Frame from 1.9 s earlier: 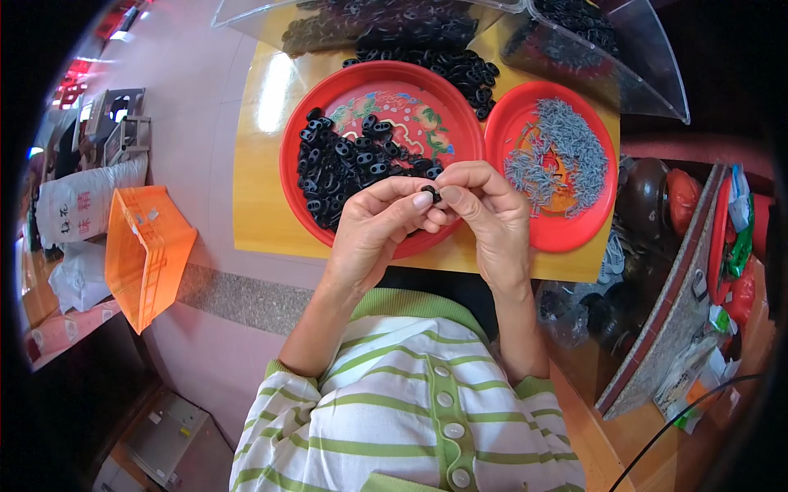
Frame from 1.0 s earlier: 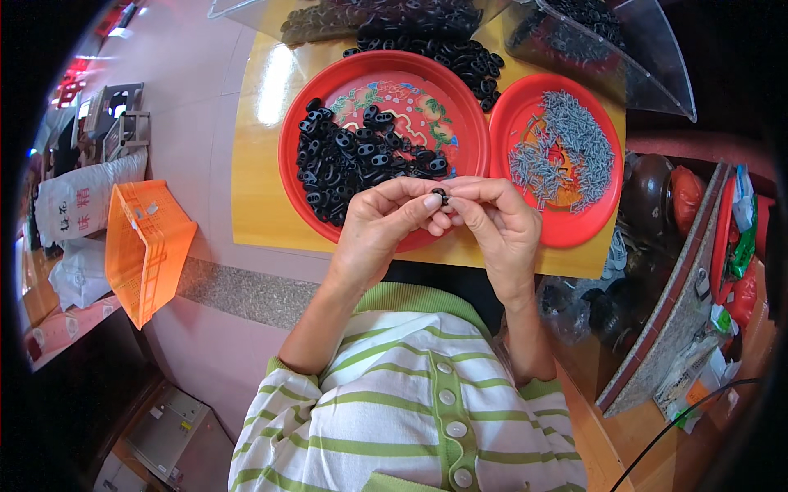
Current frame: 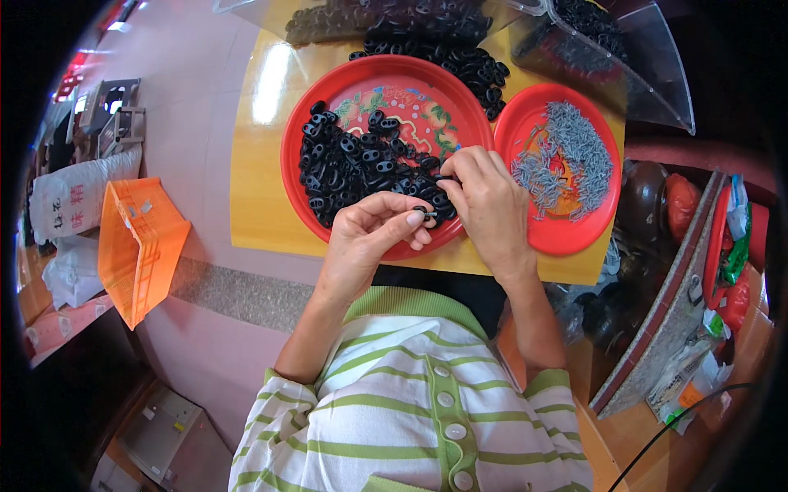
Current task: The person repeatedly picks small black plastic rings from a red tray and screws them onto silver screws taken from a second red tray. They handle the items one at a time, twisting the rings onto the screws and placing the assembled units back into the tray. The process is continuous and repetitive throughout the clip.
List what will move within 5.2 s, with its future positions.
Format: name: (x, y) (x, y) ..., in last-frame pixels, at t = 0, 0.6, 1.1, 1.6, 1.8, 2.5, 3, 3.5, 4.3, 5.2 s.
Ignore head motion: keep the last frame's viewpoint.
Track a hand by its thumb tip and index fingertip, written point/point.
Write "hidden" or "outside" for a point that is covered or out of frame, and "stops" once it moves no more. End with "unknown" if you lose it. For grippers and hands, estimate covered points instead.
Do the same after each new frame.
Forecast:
black plastic oval piece: (421, 213) (432, 216) (448, 222) (449, 225) (448, 220) (422, 196) (425, 187) (426, 190) (439, 186) (451, 211)
black plastic oval piece: (446, 180) (460, 192) (459, 208) (461, 208) (473, 193) (463, 189) (453, 187) (449, 185) (447, 181) (454, 205)
left hand: (414, 216)/(425, 206) (425, 219)/(435, 211) (441, 224)/(449, 220) (443, 227)/(448, 223) (441, 220)/(447, 216) (415, 200)/(426, 184) (419, 193)/(426, 180) (423, 194)/(429, 183) (433, 188)/(443, 179) (437, 223)/(443, 191)
right hand: (448, 183)/(455, 172) (476, 196)/(476, 185) (470, 218)/(467, 202) (472, 218)/(465, 197) (483, 207)/(480, 182) (473, 197)/(470, 170) (466, 199)/(463, 167) (464, 198)/(461, 172) (455, 190)/(457, 169) (454, 228)/(461, 194)

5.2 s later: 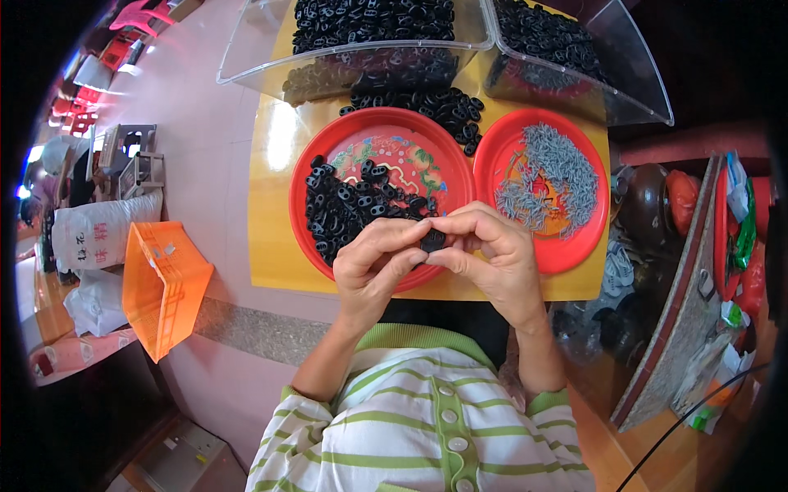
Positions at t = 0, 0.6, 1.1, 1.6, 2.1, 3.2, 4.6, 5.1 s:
black plastic oval piece: (431, 244) (422, 316) (459, 211) hidden hidden hidden hidden hidden
black plastic oval piece: (433, 239) (423, 313) (459, 208) hidden hidden hidden hidden hidden
black plastic oval piece: hidden hidden hidden (421, 201) (432, 202) (445, 257) (428, 247) (424, 247)
left hand: (422, 255)/(422, 227) (415, 329)/(415, 313) (424, 255)/(423, 225) (417, 211)/(417, 193) (431, 207)/(434, 193) (438, 261)/(440, 230) (422, 253)/(429, 247) (418, 252)/(424, 247)
right hand: (434, 259)/(437, 228) (422, 331)/(425, 306) (459, 225)/(463, 201) (611, 68)/(619, 46) (517, 224)/(516, 212) (509, 177)/(515, 175) (445, 250)/(440, 243) (438, 252)/(436, 243)

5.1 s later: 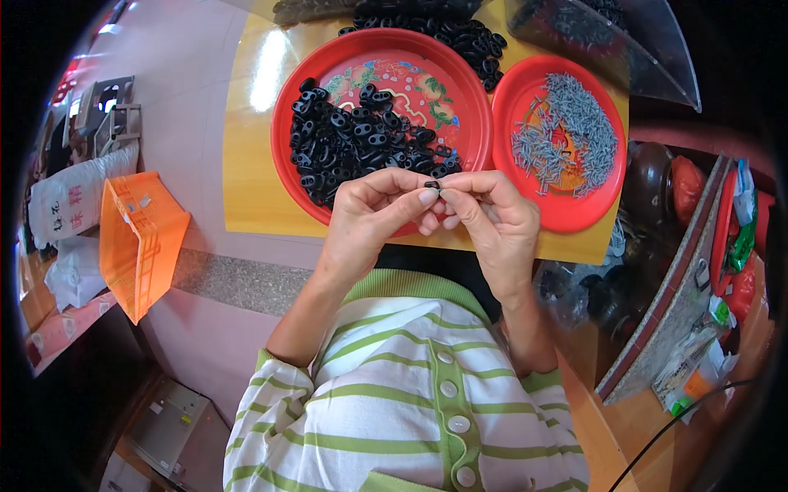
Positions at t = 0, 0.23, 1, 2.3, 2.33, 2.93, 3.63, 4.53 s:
black plastic oval piece: (432, 187) (420, 189) (406, 171) (423, 170) (427, 171) (446, 165) (447, 164) (452, 170)
black plastic oval piece: hidden hidden (429, 151) (469, 163) (473, 163) (484, 158) (470, 159) (459, 164)
small silver screw: (440, 189) (425, 183) (418, 174) (436, 171) (438, 172) (458, 168) hidden hidden
left hand: (425, 192)/(432, 186) (415, 193)/(421, 188) (403, 178)/(413, 171) (421, 178)/(430, 169) (423, 177)/(433, 169) (442, 171)/(448, 166) stops
right hand: (450, 193)/(447, 182) (444, 187)/(438, 179) (442, 158)/(441, 143) (477, 174)/(483, 152) (478, 175)/(484, 153) (500, 166)/(492, 151) (487, 171)/(486, 153) (476, 174)/(472, 161)

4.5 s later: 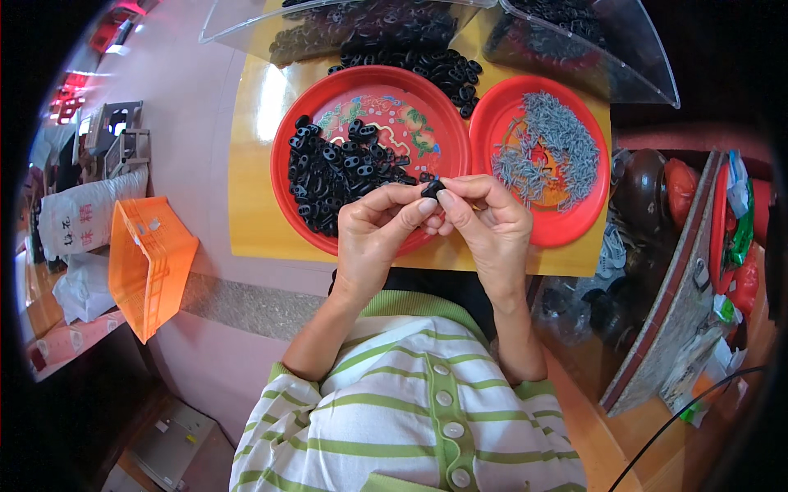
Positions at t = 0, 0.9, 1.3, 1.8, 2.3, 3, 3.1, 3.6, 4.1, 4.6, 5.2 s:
black plastic oval piece: (430, 194) (439, 202) (432, 216) (428, 225) hidden hidden hidden hidden hidden hidden hidden
black plastic oval piece: (435, 188) (441, 197) (434, 212) (429, 223) hidden hidden hidden hidden hidden hidden hidden
black plastic oval piece: hidden hidden hidden hidden hidden (437, 181) (440, 194) (435, 207) hidden hidden hidden
small silver screw: hidden hidden hidden hidden hidden hidden hidden hidden (505, 135) (499, 149) (482, 142)
left hand: (424, 200)/(431, 189) (412, 201)/(423, 181) (424, 226)/(425, 195) (418, 234)/(420, 218) (414, 181)/(421, 163) (429, 188)/(432, 180) (433, 199)/(433, 191) (430, 210)/(429, 197) (464, 171)/(470, 163) (490, 156)/(490, 146) (476, 147)/(471, 147)
right hand: (450, 197)/(446, 185) (440, 221)/(451, 191) (436, 232)/(443, 204) (431, 237)/(435, 221) (603, 32)/(608, 19) (506, 145)/(513, 144) (502, 146)/(509, 143) (507, 139)/(509, 141) (511, 137)/(510, 131) (508, 148)/(510, 139) (489, 147)/(499, 137)

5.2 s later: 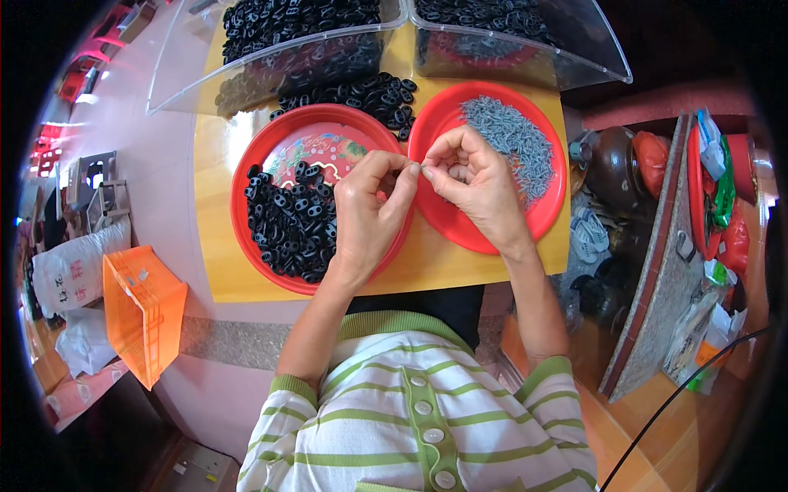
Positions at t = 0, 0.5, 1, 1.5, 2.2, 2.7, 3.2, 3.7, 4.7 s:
black plastic oval piece: hidden hidden hidden hidden (365, 226) (348, 234) (354, 235) (364, 241) (341, 243)
small silver screw: (420, 165) (424, 177) (407, 186) hidden hidden hidden hidden hidden hidden
small silver screw: hidden hidden hidden (399, 216) (381, 224) (362, 231) (360, 233) (370, 242) (351, 243)
left hand: (414, 171)/(411, 170) (416, 177)/(417, 184) (403, 190)/(402, 187) (391, 222)/(398, 219) (360, 232)/(363, 210) (343, 240)/(353, 228) (345, 240)/(357, 230) (359, 245)/(369, 238) (336, 247)/(346, 240)
right hand: (426, 168)/(435, 156) (431, 181)/(440, 171) (453, 148)/(451, 141) (409, 222)/(404, 209) (394, 227)/(390, 221) (375, 230)/(371, 220) (373, 233)/(370, 226) (379, 240)/(378, 234) (336, 197)/(332, 185)

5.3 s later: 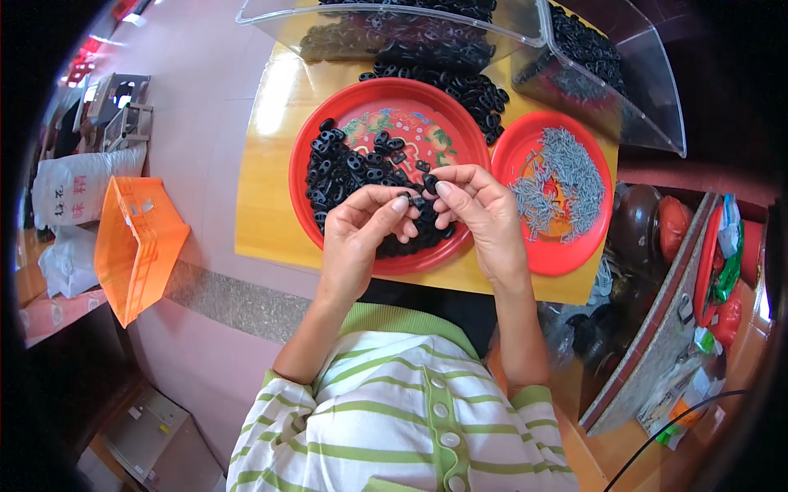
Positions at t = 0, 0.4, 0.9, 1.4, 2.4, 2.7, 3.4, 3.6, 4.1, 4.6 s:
black plastic oval piece: (405, 198) (415, 202) (416, 204) (417, 205) (431, 207) (431, 200) (441, 221) (442, 237) (443, 239) hidden
black plastic oval piece: (431, 183) (439, 198) (440, 200) (438, 203) (437, 203) (435, 197) (442, 217) (444, 234) (444, 238) hidden
right hand: (443, 186)/(435, 174) (453, 204)/(447, 186) (455, 209)/(450, 191) (451, 211)/(447, 192) (450, 214)/(446, 198) (439, 217)/(443, 191) (445, 240)/(452, 212) (445, 251)/(451, 228) (445, 249)/(448, 234) (624, 81)/(638, 64)

